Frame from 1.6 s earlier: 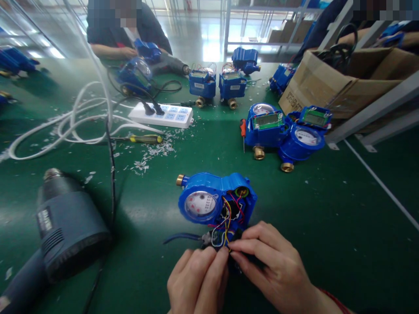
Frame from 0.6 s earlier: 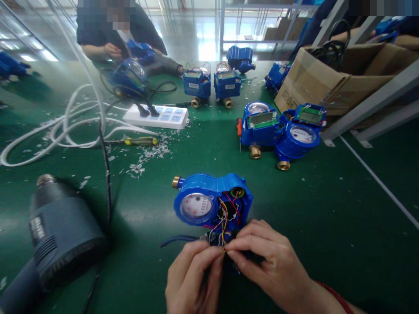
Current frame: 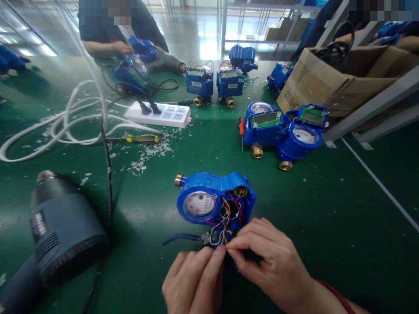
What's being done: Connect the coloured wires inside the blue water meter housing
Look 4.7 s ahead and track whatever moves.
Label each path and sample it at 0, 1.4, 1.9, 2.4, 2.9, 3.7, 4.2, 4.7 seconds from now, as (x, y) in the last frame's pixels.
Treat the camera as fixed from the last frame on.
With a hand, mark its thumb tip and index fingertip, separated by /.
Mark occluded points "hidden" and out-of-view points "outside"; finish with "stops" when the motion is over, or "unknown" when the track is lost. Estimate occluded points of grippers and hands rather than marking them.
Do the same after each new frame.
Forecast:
left hand: (213, 254)/(221, 248) (212, 244)/(211, 245) (215, 247)/(217, 241) (215, 248)/(217, 243) (216, 246)/(215, 245) (214, 254)/(220, 255) (216, 257)/(221, 252) (218, 273)/(225, 255)
right hand: (233, 246)/(230, 255) (229, 243)/(224, 244) (230, 241)/(224, 245) (230, 241)/(223, 247) (229, 241)/(223, 246) (232, 241)/(227, 242) (233, 252)/(231, 251) (233, 248)/(227, 251)

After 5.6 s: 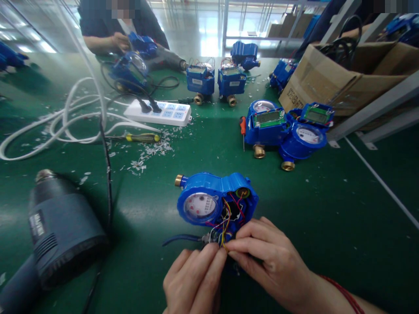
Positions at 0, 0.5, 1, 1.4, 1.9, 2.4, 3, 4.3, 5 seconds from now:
left hand: (214, 264)/(224, 254) (211, 265)/(223, 255) (210, 265)/(220, 255) (211, 257)/(219, 256) (212, 256)/(221, 258) (209, 246)/(211, 251) (211, 252)/(217, 249) (211, 252)/(217, 248) (221, 259)/(226, 255)
right hand: (233, 252)/(227, 253) (232, 245)/(228, 253) (230, 249)/(227, 255) (230, 248)/(224, 253) (230, 246)/(225, 256) (223, 240)/(221, 244) (228, 237)/(225, 244) (231, 246)/(229, 244) (238, 250)/(231, 253)

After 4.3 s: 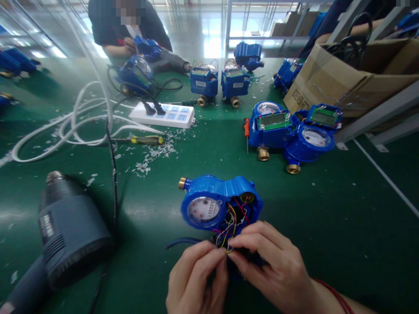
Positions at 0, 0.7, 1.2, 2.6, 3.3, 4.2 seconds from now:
left hand: (215, 258)/(221, 254) (225, 265)/(230, 261) (224, 261)/(231, 258) (225, 266)/(233, 260) (227, 263)/(232, 260) (225, 254)/(233, 259)
right hand: (235, 252)/(233, 251) (242, 257)/(236, 260) (244, 258)/(237, 259) (244, 254)/(238, 262) (248, 255)/(242, 266) (238, 255)/(237, 257)

